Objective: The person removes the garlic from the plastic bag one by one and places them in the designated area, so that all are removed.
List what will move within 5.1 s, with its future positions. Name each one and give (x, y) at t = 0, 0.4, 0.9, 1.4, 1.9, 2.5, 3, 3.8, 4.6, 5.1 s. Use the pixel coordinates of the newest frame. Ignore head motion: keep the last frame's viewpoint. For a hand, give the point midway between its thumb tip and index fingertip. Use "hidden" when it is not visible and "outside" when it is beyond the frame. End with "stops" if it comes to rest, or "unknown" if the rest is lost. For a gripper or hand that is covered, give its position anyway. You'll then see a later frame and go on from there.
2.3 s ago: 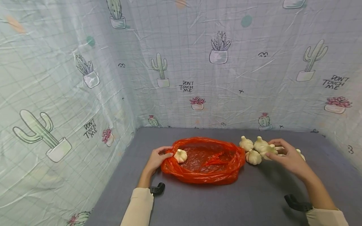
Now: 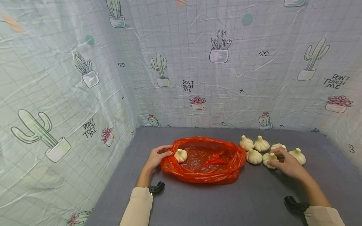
right hand: (269, 157) (270, 158) (271, 157) (267, 149) (218, 163) (188, 156) (180, 155) (178, 155) (180, 155) (184, 155)

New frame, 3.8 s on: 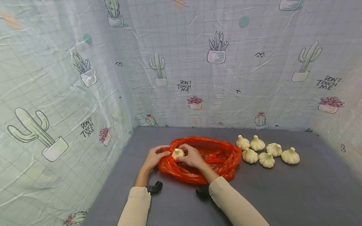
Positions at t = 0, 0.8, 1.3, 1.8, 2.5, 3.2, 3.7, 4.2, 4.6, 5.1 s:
white garlic bulb: (178, 154) (180, 155) (184, 154) (190, 156) (204, 158) (217, 158) (226, 159) (233, 159) (242, 160) (254, 160)
right hand: (176, 155) (178, 155) (182, 154) (188, 156) (202, 157) (216, 158) (225, 158) (233, 157) (242, 158) (255, 157)

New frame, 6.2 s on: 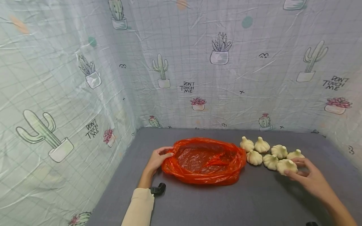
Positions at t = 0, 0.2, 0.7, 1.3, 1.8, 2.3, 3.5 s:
right hand: (287, 167) (289, 168) (292, 167) (291, 167) (291, 167) (292, 167) (304, 159)

